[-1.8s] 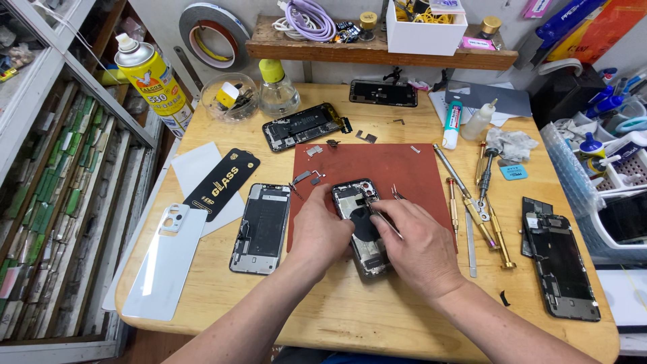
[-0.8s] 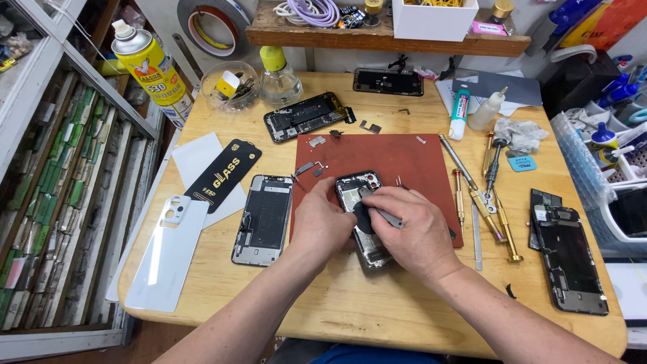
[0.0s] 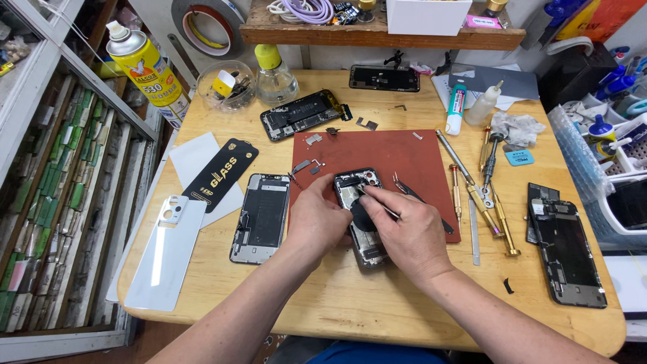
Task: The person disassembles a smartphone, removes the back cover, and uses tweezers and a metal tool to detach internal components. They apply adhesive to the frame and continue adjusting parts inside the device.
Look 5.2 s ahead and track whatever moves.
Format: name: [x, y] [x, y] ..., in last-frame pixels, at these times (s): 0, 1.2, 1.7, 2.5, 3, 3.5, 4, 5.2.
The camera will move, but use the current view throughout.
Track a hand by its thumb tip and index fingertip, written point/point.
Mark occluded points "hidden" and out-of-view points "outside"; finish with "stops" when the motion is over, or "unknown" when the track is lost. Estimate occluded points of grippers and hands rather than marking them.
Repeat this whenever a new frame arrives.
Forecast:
flat metal pry tool: [381, 205] [377, 212] [378, 210] [378, 208] [382, 215] [404, 211] [413, 214] [415, 212]
left hand: [348, 217]/[330, 175] [350, 216]/[332, 176] [350, 216]/[332, 176] [350, 215]/[332, 175] [350, 219]/[338, 180] [344, 210]/[335, 182] [361, 198]/[358, 192] [362, 194]/[354, 188]
right hand: [369, 203]/[372, 190] [359, 209]/[361, 195] [363, 206]/[362, 194] [363, 206]/[363, 195] [367, 217]/[364, 201] [383, 210]/[382, 199] [398, 211]/[398, 202] [396, 210]/[394, 202]

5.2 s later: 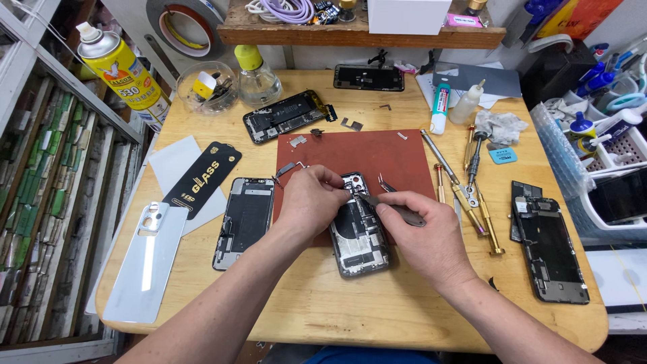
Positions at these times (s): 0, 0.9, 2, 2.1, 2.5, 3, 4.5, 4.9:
flat metal pry tool: [400, 211] [403, 210] [408, 136] [403, 143] [402, 149] [402, 148] [407, 154] [407, 154]
small gray flex cable: [289, 168] [289, 168] [289, 168] [289, 168] [292, 168] [290, 166] [346, 198] [337, 200]
left hand: [347, 195]/[340, 188] [288, 199]/[287, 197] [265, 163]/[264, 152] [273, 167]/[272, 164] [285, 175]/[276, 176] [284, 174]/[273, 169] [340, 194]/[334, 190] [330, 201]/[327, 196]
right hand: [381, 210]/[379, 202] [386, 209]/[381, 197] [415, 154]/[414, 137] [411, 157]/[412, 144] [412, 160]/[413, 155] [410, 161]/[411, 155] [372, 207]/[363, 194] [392, 198]/[392, 188]

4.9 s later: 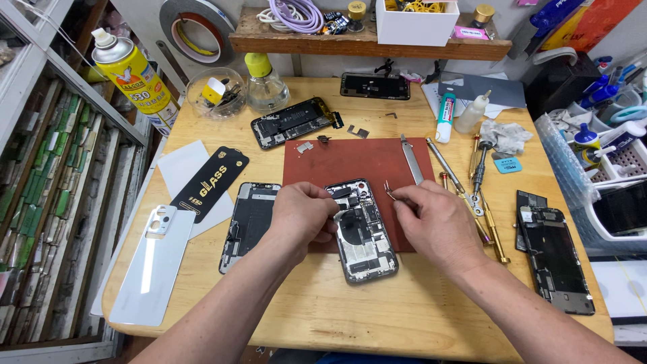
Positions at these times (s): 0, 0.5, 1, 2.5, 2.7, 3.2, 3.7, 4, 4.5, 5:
opened phone housing: [361, 232] [361, 232] [361, 231] [355, 229] [357, 228] [365, 220] [349, 216] [352, 222] [354, 224] [356, 227]
black curved tweezers: [402, 201] [402, 201] hidden [391, 189] [391, 189] [391, 189] [403, 200] [405, 199] [410, 199] [422, 219]
small gray flex cable: [344, 205] [342, 205] [351, 202] [303, 175] [296, 174] stops
left hand: [335, 206]/[333, 201] [335, 198]/[329, 195] [341, 201]/[334, 196] [291, 168]/[292, 160] [330, 201]/[322, 196] [369, 257]/[338, 187] [347, 245]/[322, 196] [345, 251]/[326, 192] [341, 259]/[333, 204] [361, 266]/[337, 204]
right hand: [397, 205]/[397, 194] [403, 206]/[404, 196] [369, 210]/[373, 192] [378, 232]/[383, 203] [396, 214]/[399, 203] [422, 193]/[426, 187] [407, 213]/[411, 202] [408, 214]/[411, 203] [407, 214]/[411, 204] [466, 165]/[469, 161]

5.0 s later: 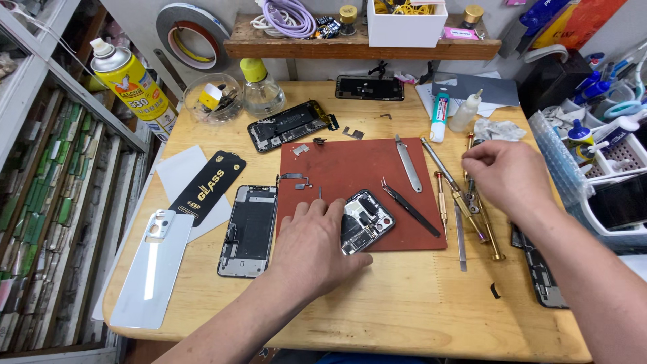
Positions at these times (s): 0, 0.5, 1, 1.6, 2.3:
opened phone housing: [356, 226] [358, 215] stops
gold screwdriver with pink band: [470, 217] [477, 214] [438, 152] [373, 159] [371, 162]
left hand: [362, 265]/[337, 204] [367, 242]/[333, 210] stops
right hand: [464, 163]/[467, 159] [468, 214]/[481, 210] [441, 149]/[438, 149] [372, 157]/[373, 136] [370, 160]/[370, 138]

